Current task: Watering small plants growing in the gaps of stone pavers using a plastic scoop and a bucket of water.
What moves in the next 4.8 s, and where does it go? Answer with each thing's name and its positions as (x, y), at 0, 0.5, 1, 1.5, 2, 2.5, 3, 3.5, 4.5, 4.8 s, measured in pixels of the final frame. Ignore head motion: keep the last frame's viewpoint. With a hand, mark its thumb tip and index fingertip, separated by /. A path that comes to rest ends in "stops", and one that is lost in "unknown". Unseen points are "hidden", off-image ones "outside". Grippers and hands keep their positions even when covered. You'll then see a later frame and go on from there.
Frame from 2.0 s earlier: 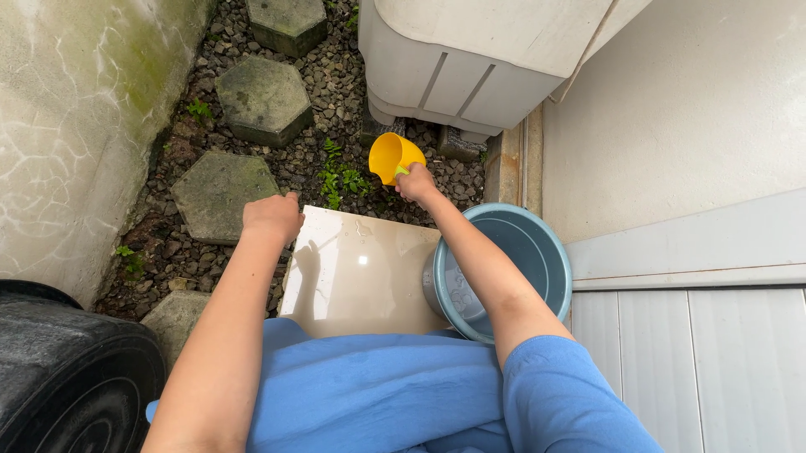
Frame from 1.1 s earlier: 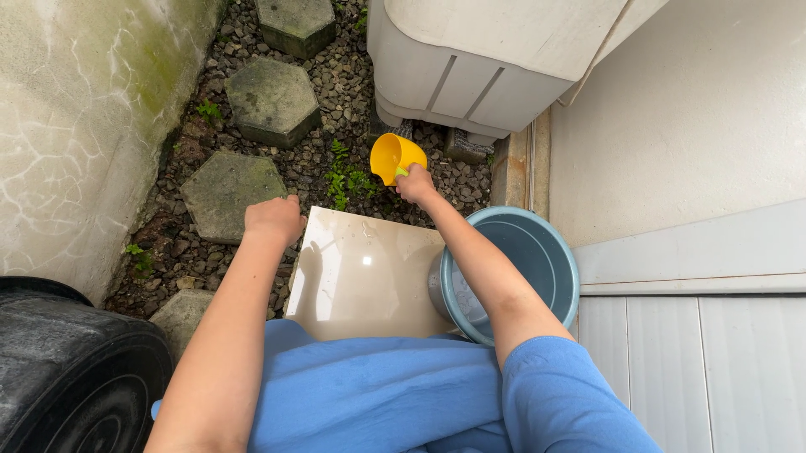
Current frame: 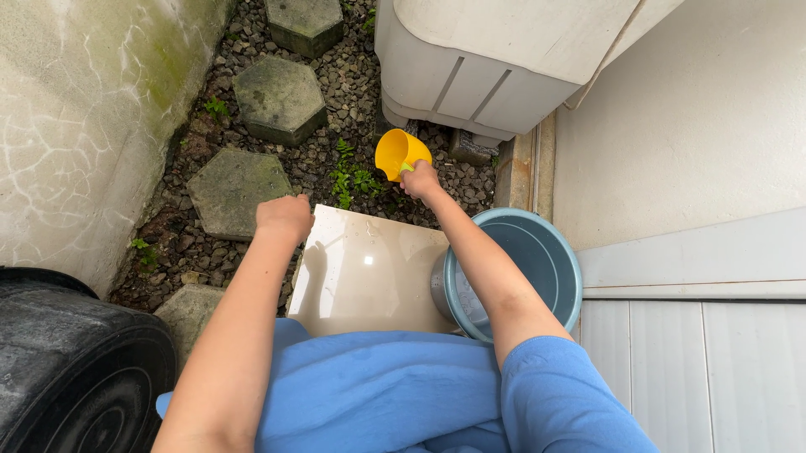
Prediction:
yellow plastic scoop with green handle: (402, 154) (391, 145) (401, 145) (401, 137) (394, 151) (396, 152) (396, 149) (400, 149) (396, 150) (393, 144)

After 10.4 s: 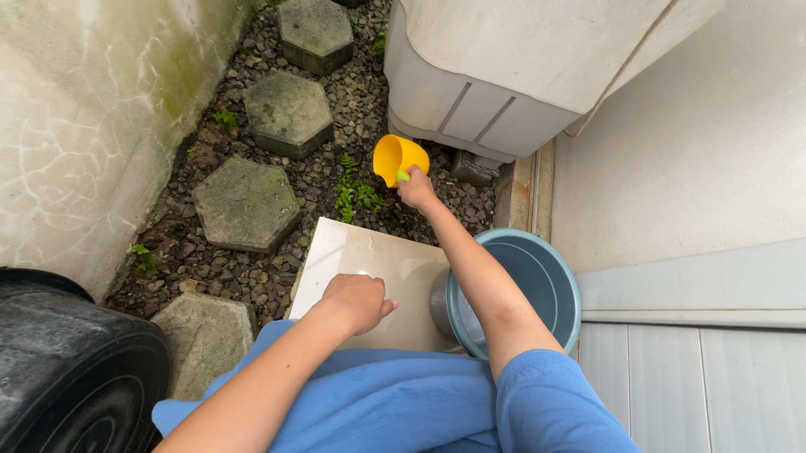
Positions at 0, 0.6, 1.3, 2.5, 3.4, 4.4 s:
yellow plastic scoop with green handle: (399, 160) (377, 168) (371, 171) (398, 164) (392, 147) (391, 146)
left hand: (391, 300)/(371, 295) (392, 305)/(368, 322) (394, 308)/(370, 323) (394, 308)/(370, 324) (397, 307)/(372, 323) (416, 295)/(388, 308)
right hand: (403, 180)/(408, 172) (383, 186)/(389, 178) (378, 190)/(381, 182) (402, 186)/(408, 175) (397, 175)/(401, 160) (413, 187)/(408, 166)

